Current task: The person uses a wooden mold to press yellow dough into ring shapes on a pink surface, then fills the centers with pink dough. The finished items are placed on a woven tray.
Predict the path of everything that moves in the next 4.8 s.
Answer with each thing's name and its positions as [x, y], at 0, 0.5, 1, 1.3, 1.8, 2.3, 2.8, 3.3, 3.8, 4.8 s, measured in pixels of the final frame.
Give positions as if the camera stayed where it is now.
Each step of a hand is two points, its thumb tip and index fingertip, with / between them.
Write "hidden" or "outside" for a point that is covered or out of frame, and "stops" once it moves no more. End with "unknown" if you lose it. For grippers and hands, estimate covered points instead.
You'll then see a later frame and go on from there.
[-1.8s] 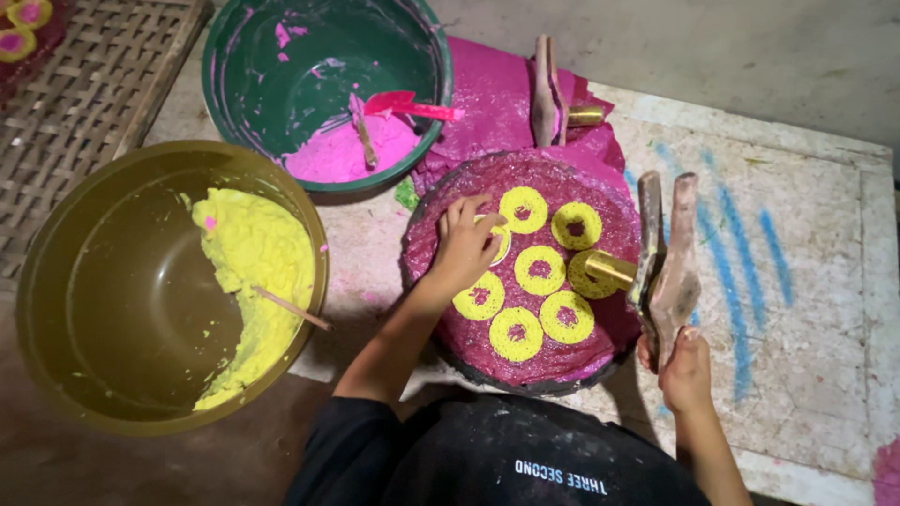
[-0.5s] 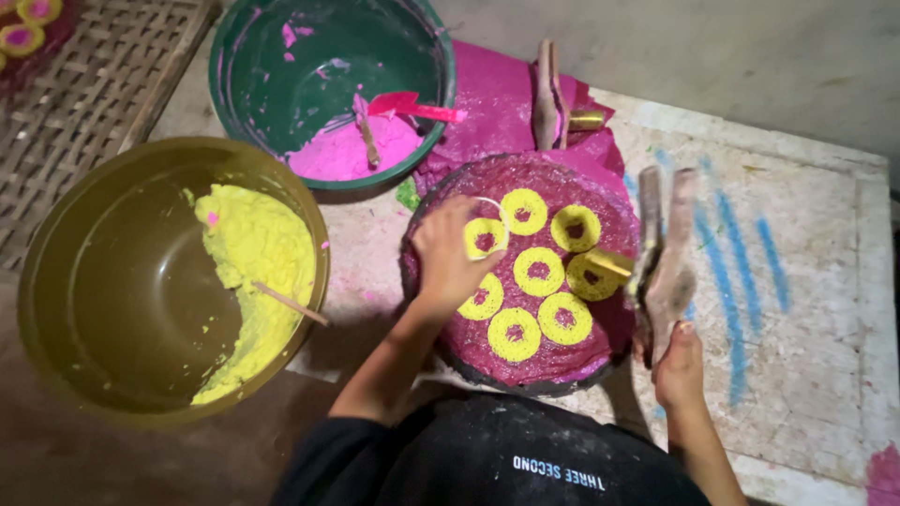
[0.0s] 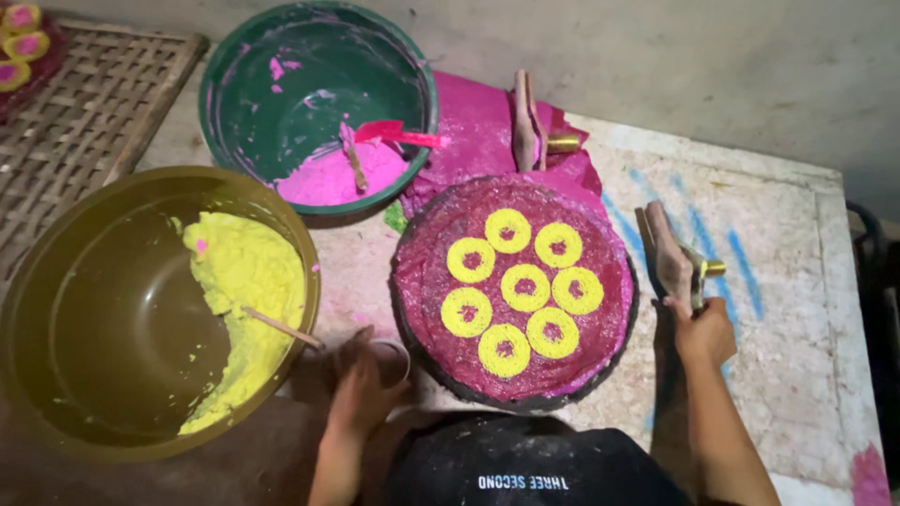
wooden press mold with pink dough: [530, 134] [530, 134] [571, 22] [589, 75] [493, 279] [483, 282] [491, 274] [446, 453] [347, 497] [187, 85]
left hand: [409, 380]/[370, 323] [409, 368]/[365, 338] [421, 346]/[405, 314] [459, 269]/[441, 223] [403, 222]/[417, 243] [397, 231]/[407, 252] [422, 274]/[460, 292] outside/[448, 438] [281, 505]/[285, 496] [222, 115]/[232, 131]
right hand: [667, 298]/[703, 306] [536, 151]/[564, 132] [564, 56]/[596, 19] [590, 168]/[586, 165] [536, 283]/[556, 310] [516, 296]/[533, 308] [532, 291]/[542, 315] [494, 493]/[493, 417] outside/[378, 503] [355, 144]/[361, 146]

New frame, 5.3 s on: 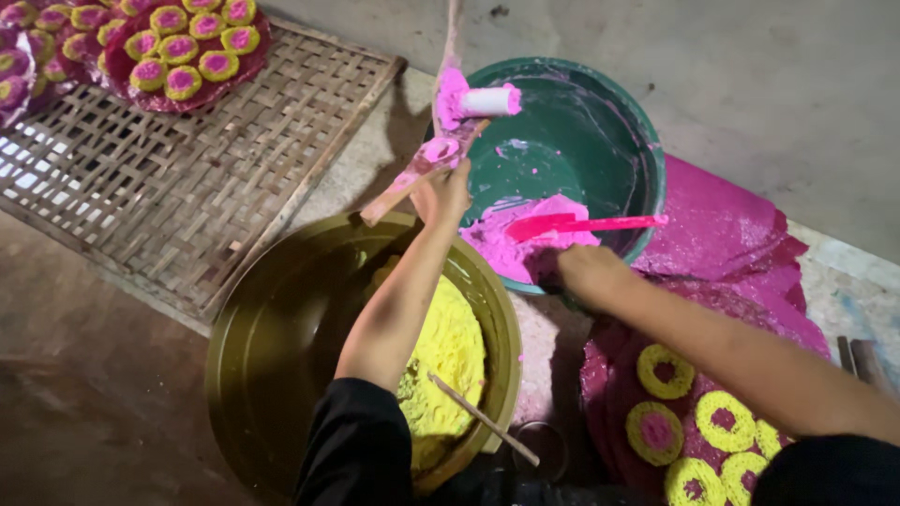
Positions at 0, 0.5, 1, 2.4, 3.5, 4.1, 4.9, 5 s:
wooden press mold with pink dough: [444, 134] [450, 133] [508, 311] [552, 422] [491, 346] [535, 365] outside outside
wooden stick with pink dough: [546, 261] [578, 269] [600, 326] [651, 430] [571, 392] [602, 349] [581, 278] [581, 278]
left hand: [465, 160]/[463, 174] [474, 161]/[461, 160] [540, 345]/[538, 308] [566, 426]/[572, 394] [519, 357]/[488, 308] [517, 370]/[478, 311] outside/[648, 486] outside
right hand: [571, 274]/[571, 273] [632, 284]/[616, 288] [627, 380]/[607, 353] [638, 483]/[627, 456] [639, 472]/[614, 426] [670, 410]/[634, 384] outside/[822, 385] outside

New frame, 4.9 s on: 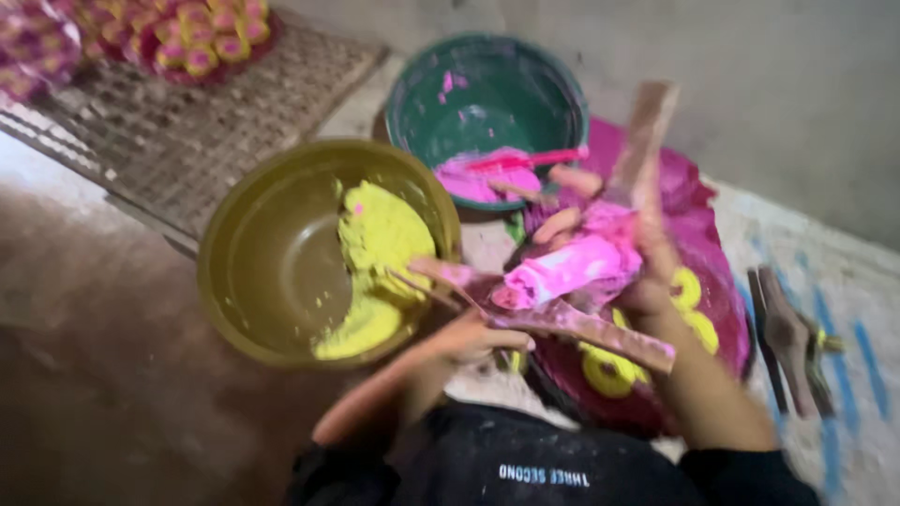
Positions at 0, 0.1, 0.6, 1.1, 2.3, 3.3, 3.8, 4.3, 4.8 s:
wooden press mold with pink dough: [562, 281] [575, 319] [638, 395] [721, 354] [749, 344] [709, 282] [689, 269] [640, 248] [657, 279]
left hand: [528, 342]/[546, 300] [549, 361]/[557, 322] [646, 429]/[662, 411] [606, 258]/[654, 236] [660, 247]/[681, 248] [628, 195]/[647, 202] [610, 183]/[631, 190] [554, 175]/[576, 182] [542, 229]/[574, 213]
right hand: [646, 220]/[616, 135] [676, 282]/[668, 180] [680, 423]/[672, 340] [773, 376]/[723, 417] [798, 378]/[774, 427] [744, 311]/[732, 349] [722, 294]/[706, 325] [674, 266]/[664, 276] [719, 320]/[668, 327]

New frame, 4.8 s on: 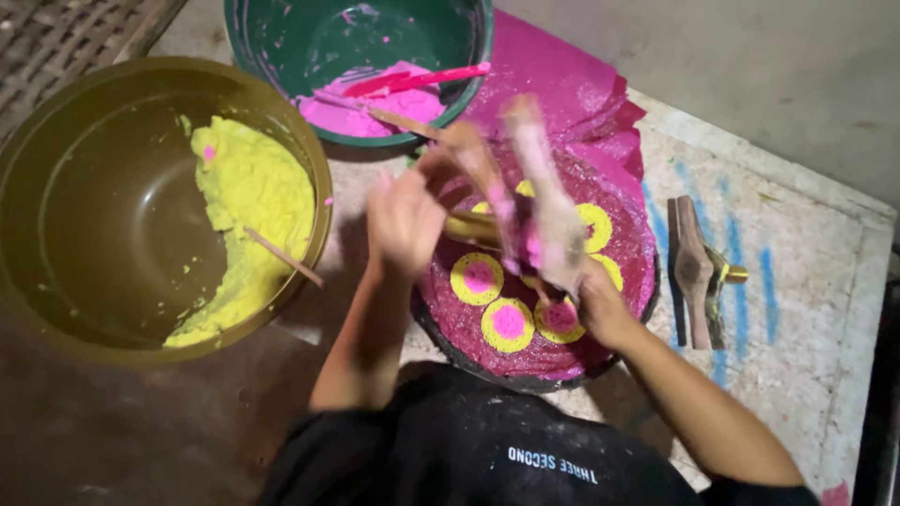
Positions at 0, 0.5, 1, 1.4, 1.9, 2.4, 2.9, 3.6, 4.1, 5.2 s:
wooden press mold with pink dough: [539, 232] [703, 299] [631, 274] [575, 279] [562, 272] [615, 264] [615, 253] [612, 215] [639, 103] [574, 114]
red mesh mat with dough rings: [537, 267] [524, 266] [518, 251] stops
round black tray with pink mats: [534, 270] [518, 268] [513, 253] stops
left hand: [399, 183]/[439, 161] [411, 300]/[392, 266] [425, 239]/[406, 205] [472, 194]/[504, 211] [466, 197]/[489, 215] [534, 168]/[554, 189] [546, 157]/[565, 179] [551, 124]/[564, 144] [455, 133]/[484, 117] [421, 258]/[407, 240]
right hand: [593, 279]/[549, 282] [729, 377]/[661, 325] [683, 337]/[618, 344] [617, 299]/[614, 349] [594, 297]/[598, 326] [654, 286]/[649, 320] [653, 273]/[645, 290] [648, 232]/[645, 256] [655, 144]/[653, 149] [607, 249]/[615, 242]

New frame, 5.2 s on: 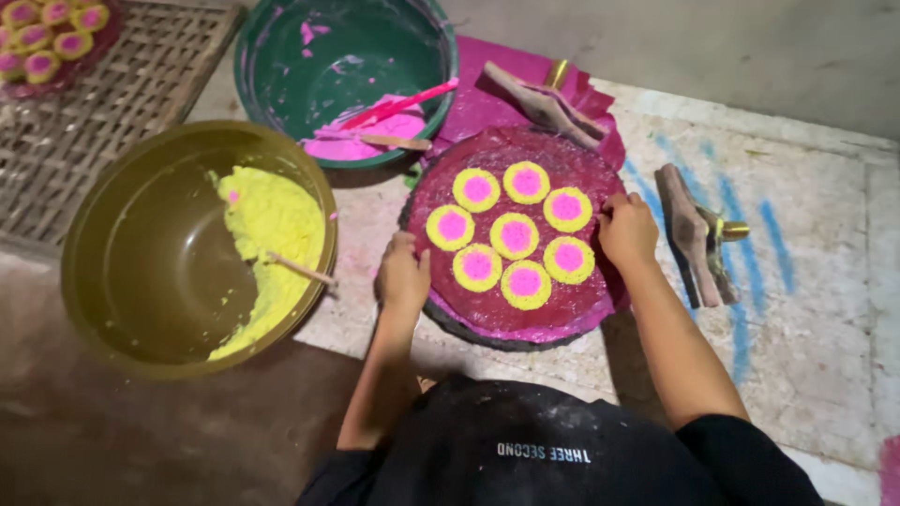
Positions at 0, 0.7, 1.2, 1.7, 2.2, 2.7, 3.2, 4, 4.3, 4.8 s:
wooden press mold with yellow dough: [695, 232] [695, 232] [695, 232] [695, 232] [682, 231] [708, 223] [579, 271] outside outside outside
white plastic ring: [397, 316] [397, 316] [397, 316] [397, 316] [404, 316] [498, 255] [464, 257] stops
red mesh mat with dough rings: [513, 235] [651, 209] [821, 217] [809, 212] [809, 212] [809, 212] [809, 212] hidden hidden hidden
wooden stick with yellow dough: [301, 270] [301, 270] [301, 270] [301, 270] [301, 270] [301, 270] [301, 270] [301, 270] [284, 260] [257, 245]
left hand: [426, 253]/[411, 238] [607, 145]/[613, 119] [790, 148]/[775, 114] [483, 293]/[474, 274] [402, 342]/[399, 333] [485, 282]/[493, 262] [513, 327]/[505, 274] outside/[1, 268] [18, 375]/[68, 345] [99, 299]/[86, 279]
right hand: [602, 218]/[608, 210] [812, 194]/[811, 198] outside [731, 271]/[777, 234] [645, 230]/[686, 199] [704, 269]/[747, 255] [630, 320]/[628, 312] [207, 469]/[264, 432] [192, 272]/[164, 248] [259, 249]/[263, 239]

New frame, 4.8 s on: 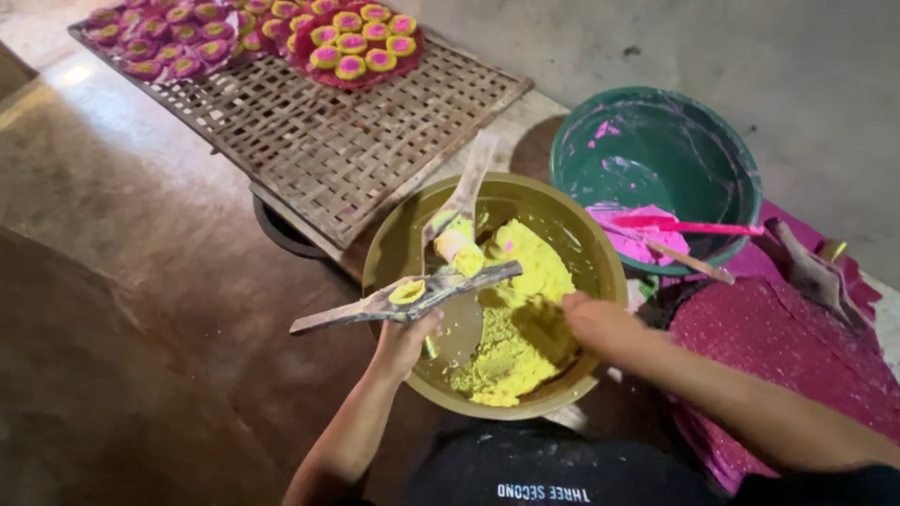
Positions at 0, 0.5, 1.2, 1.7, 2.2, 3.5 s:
wooden press mold with yellow dough: [429, 274] [449, 276] [465, 281] [456, 265] [465, 277] [460, 246]
wooden stick with yellow dough: [565, 309] [615, 287] [618, 279] [614, 314] [629, 303] [530, 322]
left hand: [441, 311]/[436, 287] [456, 314]/[450, 288] [472, 322]/[470, 320] [467, 281]/[446, 234] [482, 296]/[486, 279] [481, 266]/[457, 229]
right hand: [577, 317]/[575, 307] [629, 299]/[607, 270] [630, 300]/[620, 267] [622, 323]/[595, 297] [650, 329]/[596, 293] [578, 355]/[565, 325]

